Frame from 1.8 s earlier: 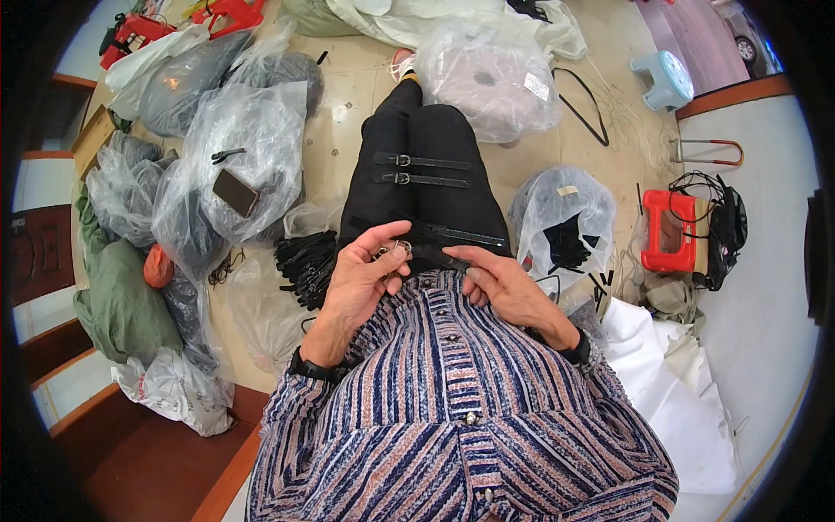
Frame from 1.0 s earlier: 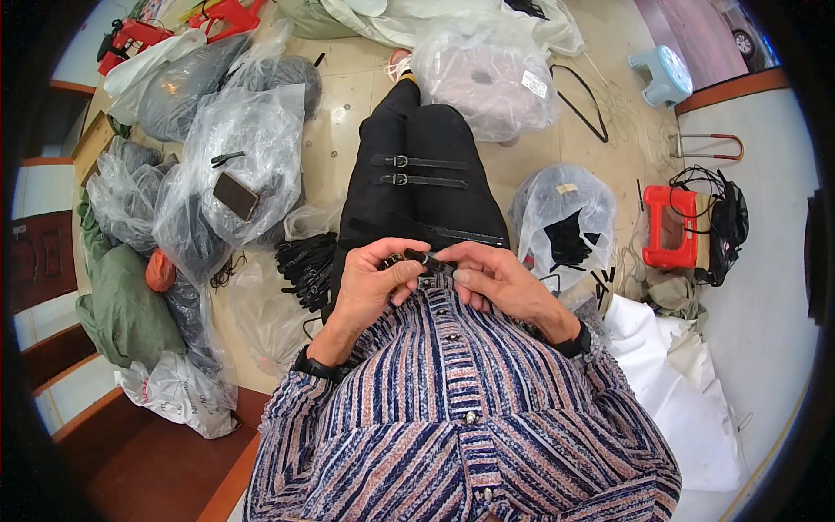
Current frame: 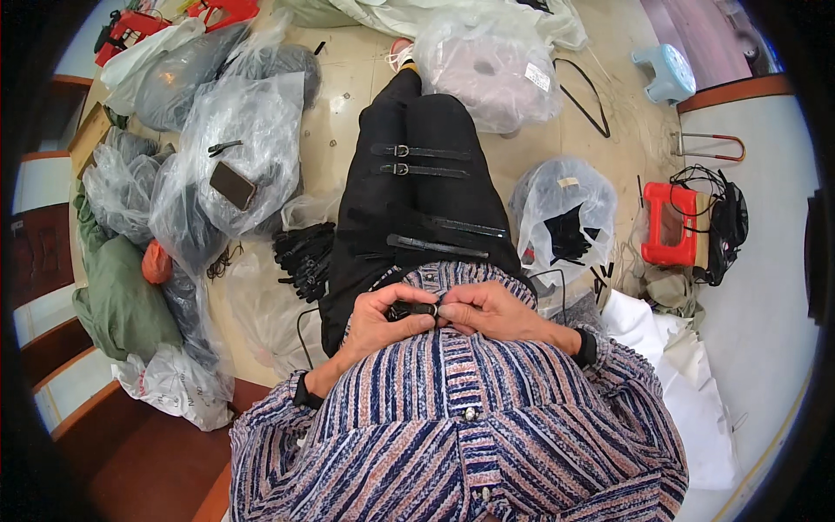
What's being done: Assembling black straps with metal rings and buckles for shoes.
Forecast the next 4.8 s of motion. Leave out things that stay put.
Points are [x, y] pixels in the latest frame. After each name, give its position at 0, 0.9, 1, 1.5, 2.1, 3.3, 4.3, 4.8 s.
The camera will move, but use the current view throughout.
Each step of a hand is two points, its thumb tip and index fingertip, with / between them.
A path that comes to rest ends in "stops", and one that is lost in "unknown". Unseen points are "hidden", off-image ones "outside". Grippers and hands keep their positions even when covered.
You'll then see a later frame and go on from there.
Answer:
black strap: [417, 309] [420, 302] [420, 289] [433, 269] [438, 272] [438, 272] stops
bunch of small metal buckles: [395, 312] [406, 291] [408, 289] [414, 278] [404, 285] stops
left hand: [432, 320]/[433, 298] [442, 312]/[440, 297] [441, 298]/[439, 286] [437, 282]/[432, 267] [440, 281]/[434, 265] [428, 271]/[428, 270] [432, 277]/[434, 273] [433, 280]/[431, 277]
right hand: [445, 309]/[445, 323] [439, 299]/[449, 321] [441, 284]/[448, 300] [433, 280]/[455, 277] [451, 256]/[459, 293] [444, 255]/[459, 292] [450, 258]/[469, 293] [446, 262]/[459, 292]

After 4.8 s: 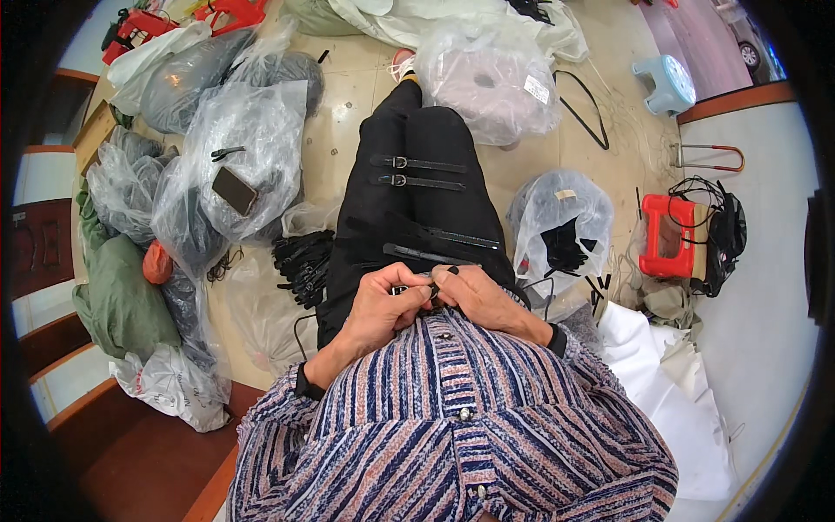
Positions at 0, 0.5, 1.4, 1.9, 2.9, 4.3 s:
right hand: [439, 272]/[451, 302] [428, 302]/[440, 293] [434, 311]/[448, 301] [430, 286]/[442, 285] [438, 275]/[444, 288] [443, 273]/[449, 269]

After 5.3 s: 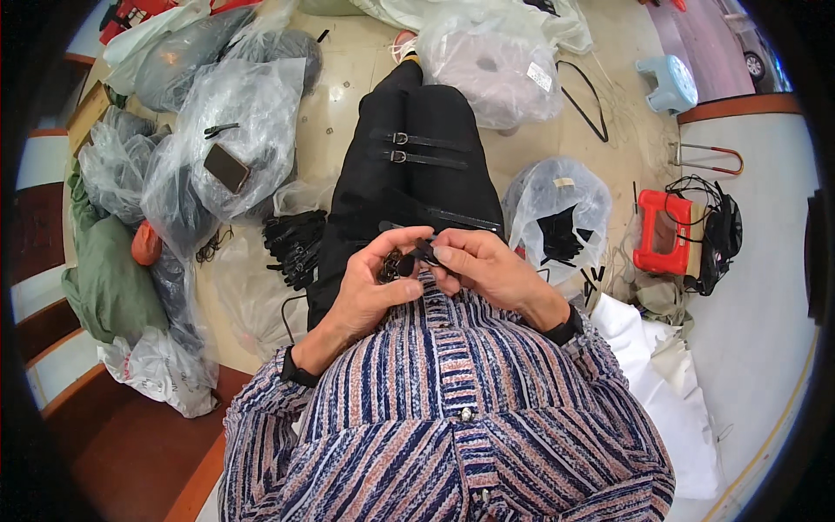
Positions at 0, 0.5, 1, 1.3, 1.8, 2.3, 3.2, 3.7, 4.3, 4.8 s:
black strap: [423, 254] [410, 248] [415, 254] [416, 254] [424, 254] [436, 258] [418, 140] stops
metal buckle: hidden hidden [431, 256] [431, 255] [432, 256] [432, 256] [398, 136] stops
bunch of small metal buckles: [390, 266] [389, 261] [389, 264] [389, 265] [389, 267] hidden hidden [355, 191] [383, 232] [377, 243]
left hand: [422, 278]/[424, 231] [419, 262]/[426, 248] [429, 265]/[428, 246] [431, 265]/[429, 247] [426, 271]/[425, 246] [410, 244]/[421, 250] [382, 140]/[370, 140] [346, 185]/[368, 163] [391, 218]/[403, 204] [383, 207]/[400, 220]
right hand: [440, 250]/[434, 267] [434, 246]/[422, 248] [440, 247]/[445, 247] [441, 251]/[445, 246] [437, 257]/[433, 258] [438, 254]/[439, 268] [462, 154]/[477, 151] [420, 208]/[426, 199] [415, 227]/[425, 218] [424, 218]/[425, 213]

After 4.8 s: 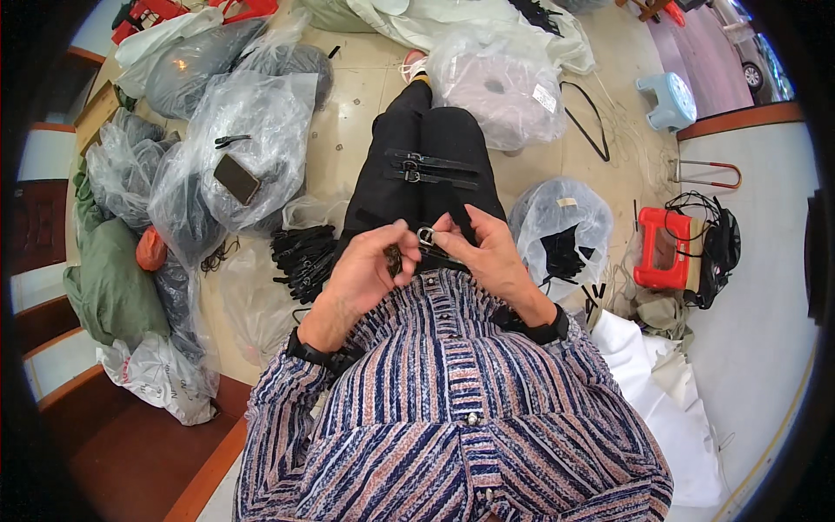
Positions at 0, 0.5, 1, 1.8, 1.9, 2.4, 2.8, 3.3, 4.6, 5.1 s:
black strap: [463, 226] [461, 215] [429, 230] [432, 254] [431, 258] [421, 266] [418, 287] [419, 310] [425, 292] [437, 290]
metal buckle: [425, 236] [427, 236] [403, 222] [422, 249] [428, 257] [431, 271] [434, 292] [439, 313] hidden hidden
bunch of small metal buckles: [393, 258] [402, 259] hidden hidden hidden [392, 268] [396, 289] [401, 312] [404, 297] [408, 301]
left hand: [399, 224]/[416, 237] [418, 232]/[429, 227] [399, 224]/[404, 210] [416, 257]/[419, 237] [419, 266]/[422, 246] [423, 278]/[424, 257] [427, 300]/[428, 280] [436, 323]/[437, 300] [438, 299]/[435, 288] [439, 302]/[437, 288]
right hand: [439, 236]/[439, 231] [447, 237]/[444, 218] [451, 250]/[444, 220] [445, 274]/[438, 248] [446, 281]/[435, 253] [450, 277]/[443, 282] [445, 301]/[444, 307] [446, 315]/[443, 328] [444, 286]/[452, 289] [440, 287]/[444, 295]

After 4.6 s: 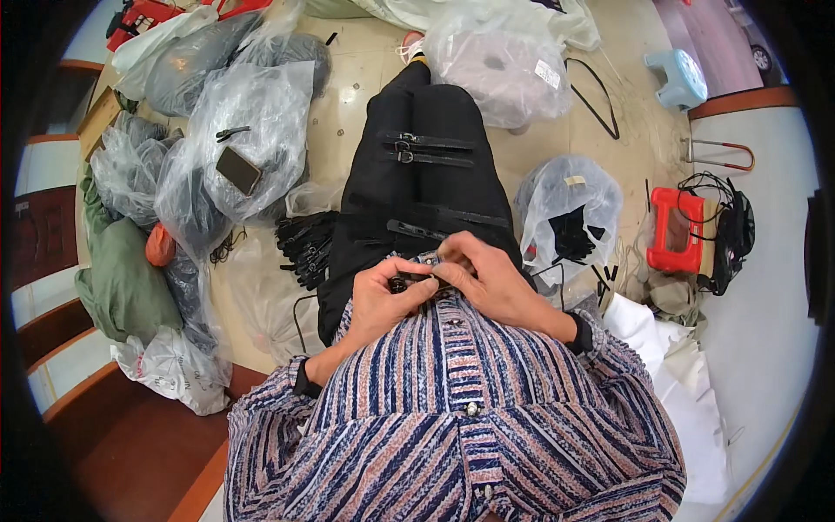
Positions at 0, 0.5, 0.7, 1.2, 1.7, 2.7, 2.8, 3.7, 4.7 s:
black strap: [417, 278] [431, 275] [437, 272] [437, 270] [444, 269] [430, 294] [427, 296] [412, 256] [415, 260]
left hand: [432, 284]/[429, 273] [434, 288]/[432, 273] [436, 284]/[433, 265] [427, 272]/[431, 263] [428, 274]/[428, 267] [432, 291]/[436, 280] [433, 291]/[437, 281] [428, 280]/[430, 248] [430, 268]/[430, 252]
right hand: [435, 271]/[446, 275] [433, 273]/[439, 281] [448, 253]/[456, 287] [444, 253]/[456, 288] [438, 270]/[437, 278] [438, 293]/[444, 277] [437, 294]/[443, 278] [440, 258]/[433, 267] [442, 256]/[446, 252]

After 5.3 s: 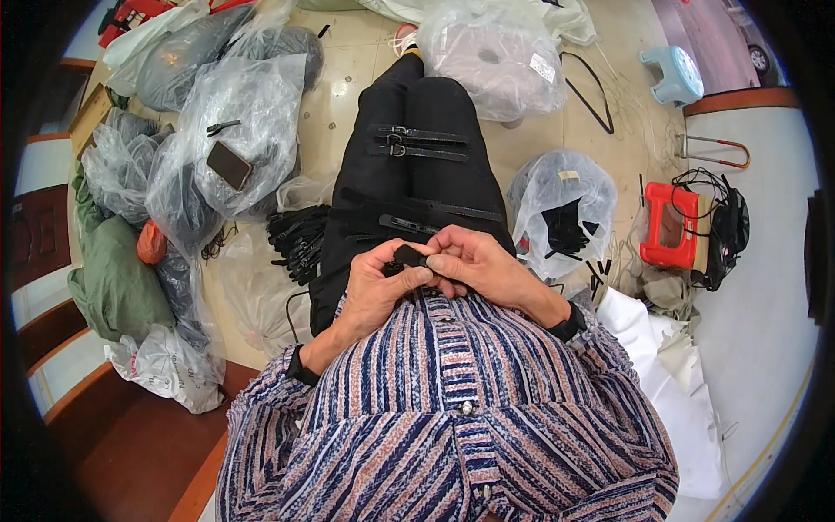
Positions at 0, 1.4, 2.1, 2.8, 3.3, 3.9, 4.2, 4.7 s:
black strap: [416, 258] [418, 248] [418, 154] stops
metal buckle: hidden [423, 245] [398, 150] stops
black strap: [465, 211] [465, 211] hidden hidden [455, 215] [419, 204] [418, 208] [406, 226]
bunch of small metal buckles: [390, 269] [389, 271] [367, 236] [347, 203] [362, 283] [365, 252] [373, 250] [381, 260]
left hand: [430, 272]/[433, 249] [416, 255]/[413, 252] [375, 158]/[371, 168] [349, 189]/[360, 174] [362, 265]/[381, 253] [369, 237]/[383, 220] [379, 228]/[393, 222] [394, 221]/[404, 233]
right hand: [431, 260]/[429, 258] [431, 250]/[439, 254] [460, 170]/[467, 170] [440, 220]/[440, 213] [460, 220]/[460, 211] [443, 217]/[431, 200] [437, 234]/[431, 212] [415, 235]/[419, 226]

